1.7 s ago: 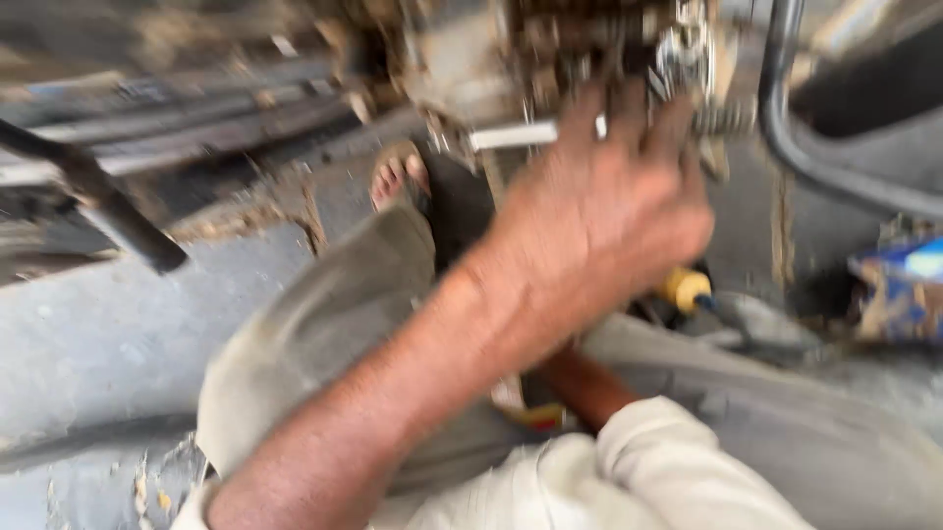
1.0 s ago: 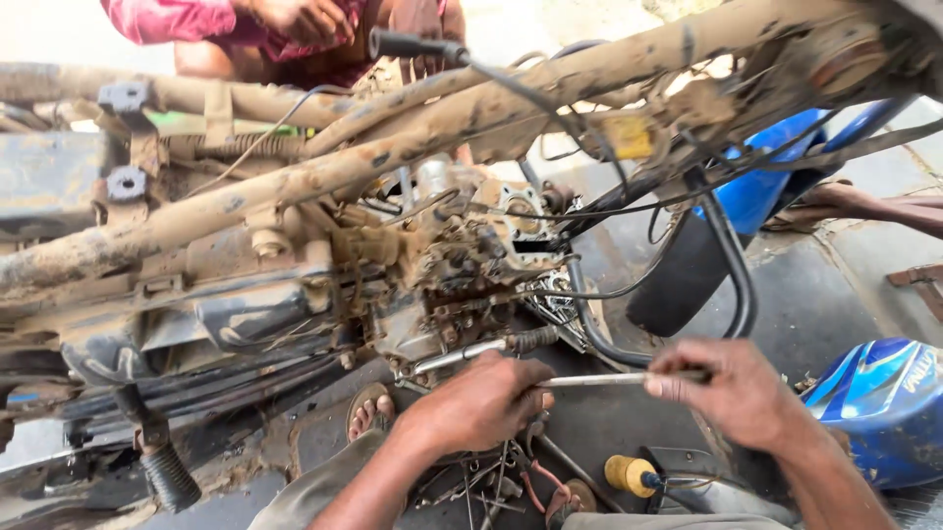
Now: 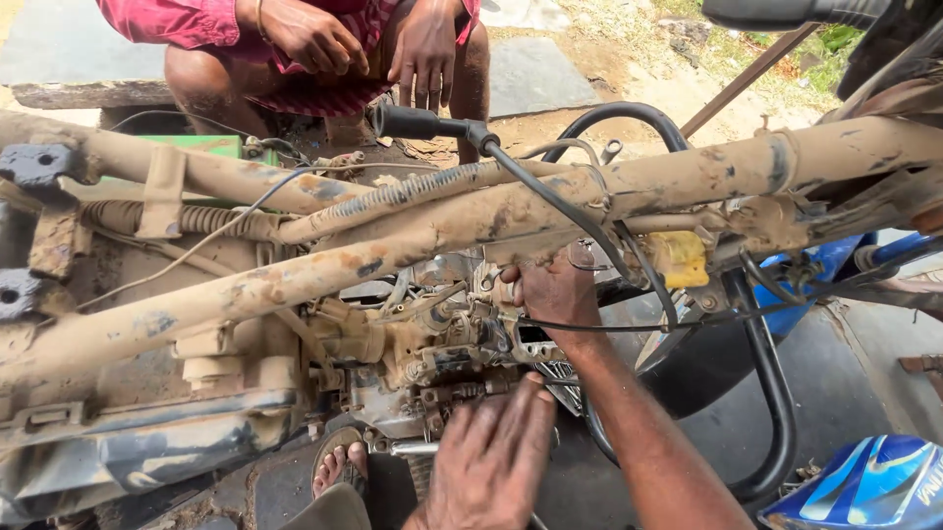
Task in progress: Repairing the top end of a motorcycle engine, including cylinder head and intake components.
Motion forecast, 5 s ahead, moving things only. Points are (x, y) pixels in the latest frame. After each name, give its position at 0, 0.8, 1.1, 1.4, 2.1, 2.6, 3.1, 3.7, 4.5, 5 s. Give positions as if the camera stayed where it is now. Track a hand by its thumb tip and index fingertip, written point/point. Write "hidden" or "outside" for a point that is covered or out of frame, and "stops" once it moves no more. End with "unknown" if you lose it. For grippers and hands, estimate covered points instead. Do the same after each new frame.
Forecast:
left hand: (521, 430)/(519, 377) (512, 416)/(501, 355) (514, 420)/(500, 361) (505, 428)/(499, 360) (505, 436)/(498, 381) (504, 435)/(497, 377) (498, 434)/(495, 377) (479, 430)/(469, 395) (477, 398)/(452, 365) (473, 398)/(485, 387)
right hand: (521, 250)/(518, 259) (485, 293)/(477, 258) (475, 285)/(471, 261) (485, 284)/(469, 259) (511, 270)/(489, 255) (475, 307)/(446, 286) (476, 308)/(475, 292) (458, 300)/(462, 272) (459, 278)/(446, 268) (447, 295)/(443, 280)

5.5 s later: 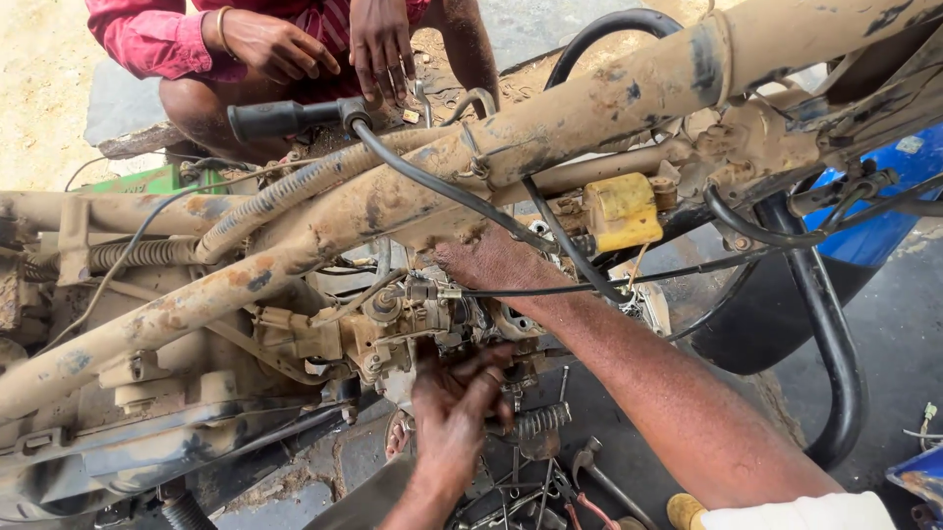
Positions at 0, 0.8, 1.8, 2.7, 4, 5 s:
left hand: (489, 365)/(484, 343) (507, 384)/(453, 322) (475, 370)/(486, 345) (487, 363)/(502, 354) (494, 347)/(495, 343) (488, 354)/(489, 340)
right hand: (442, 252)/(474, 229) (470, 253)/(459, 247) (473, 249)/(465, 237) (454, 241)/(453, 218) (462, 232)/(438, 214) (483, 235)/(484, 224)

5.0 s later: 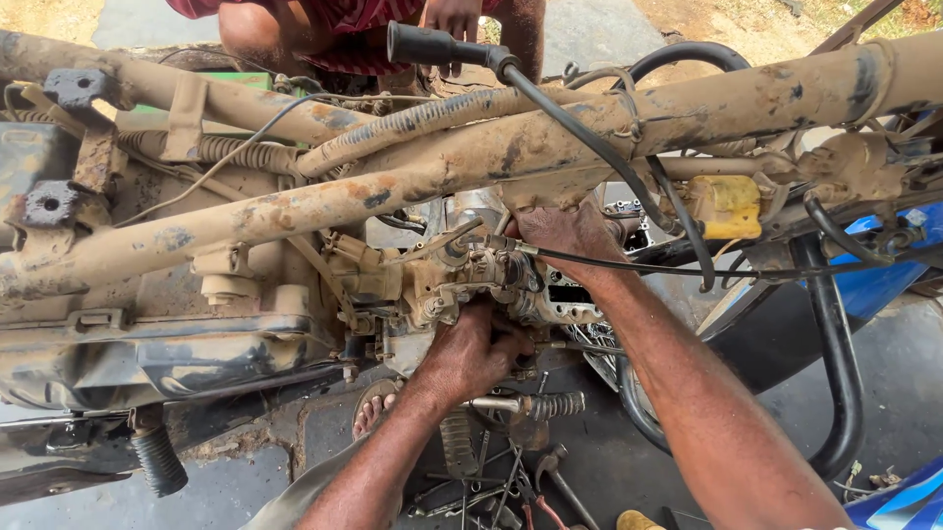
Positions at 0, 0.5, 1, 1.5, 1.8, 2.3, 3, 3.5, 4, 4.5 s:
left hand: (513, 343)/(511, 331) (524, 353)/(508, 326) (520, 342)/(506, 323) (518, 332)/(509, 317) (524, 333)/(509, 307) (515, 331)/(498, 306) (510, 331)/(495, 311) (505, 330)/(497, 312) (506, 325)/(500, 303) (516, 322)/(509, 308)
right hand: (517, 234)/(518, 224) (521, 213)/(516, 194) (545, 175)/(541, 144) (514, 194)/(515, 181) (515, 191)/(526, 222) (496, 179)/(520, 211) (533, 180)/(529, 153) (500, 164)/(500, 147) (501, 171)/(501, 167) (528, 173)/(534, 161)

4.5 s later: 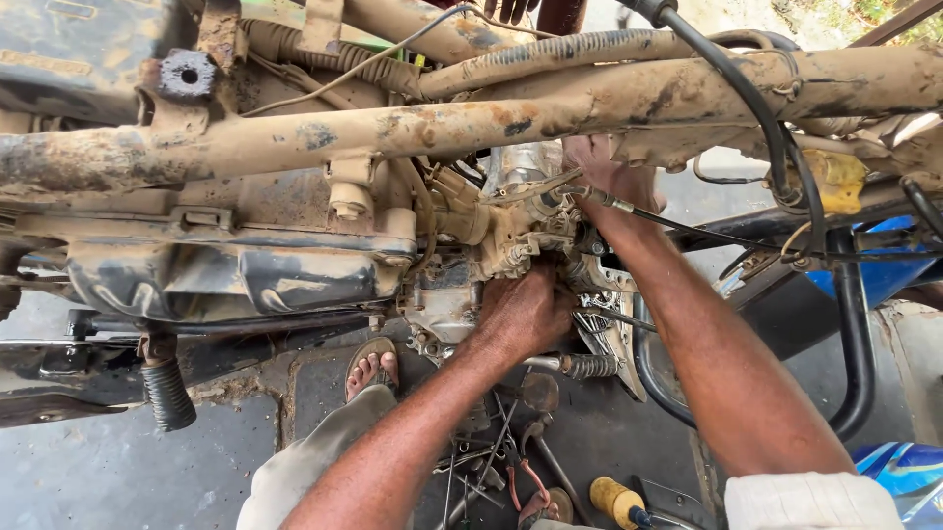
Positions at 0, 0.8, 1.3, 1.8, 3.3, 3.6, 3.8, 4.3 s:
left hand: (562, 302)/(552, 289) (553, 308)/(551, 283) (557, 313)/(552, 275) (539, 309)/(545, 275) (566, 338)/(555, 227) (643, 317)/(589, 209) (641, 306)/(574, 198) (615, 286)/(559, 188)
right hand: (581, 162)/(585, 152) (572, 159)/(575, 135) (556, 143)/(566, 147) (612, 146)/(607, 162) unknown

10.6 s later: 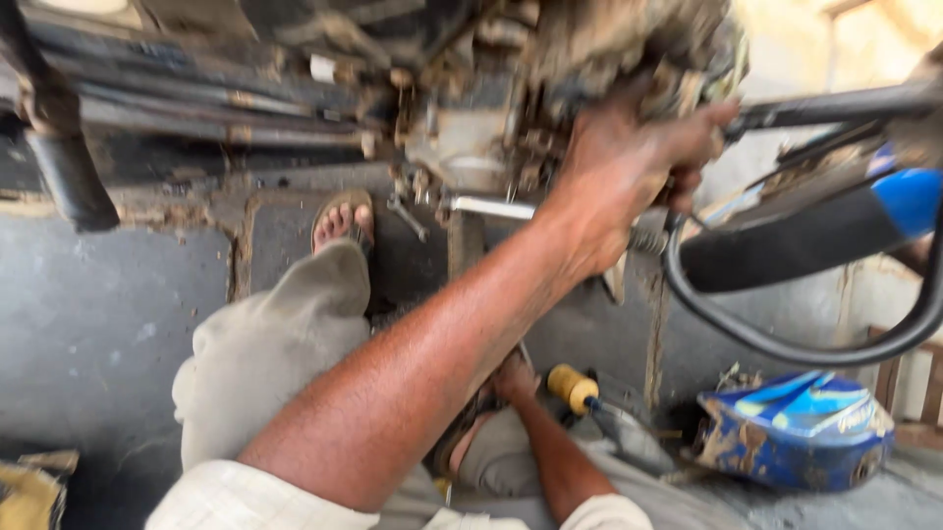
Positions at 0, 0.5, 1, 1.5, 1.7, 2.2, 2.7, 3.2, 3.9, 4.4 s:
red-handled pliers: hidden hidden (744, 438) (811, 295) (829, 182) (864, 138) (803, 117) (802, 67) outside (822, 49)
left hand: (713, 136)/(685, 97) (760, 163)/(712, 52) (771, 128)/(746, 102) (734, 111)/(717, 97) (729, 125)/(710, 122) (802, 211)/(867, 147) (648, 240)/(674, 167) (670, 224)/(691, 158) (678, 237)/(697, 168) (688, 227)/(744, 151)
right hand: (489, 366)/(509, 345) (537, 371)/(539, 370) outside/(754, 522) (766, 368)/(775, 329) (812, 244)/(842, 182) (838, 185)/(874, 126) (795, 166)/(824, 115) (789, 132)/(847, 67) outside (818, 79)/(866, 67)

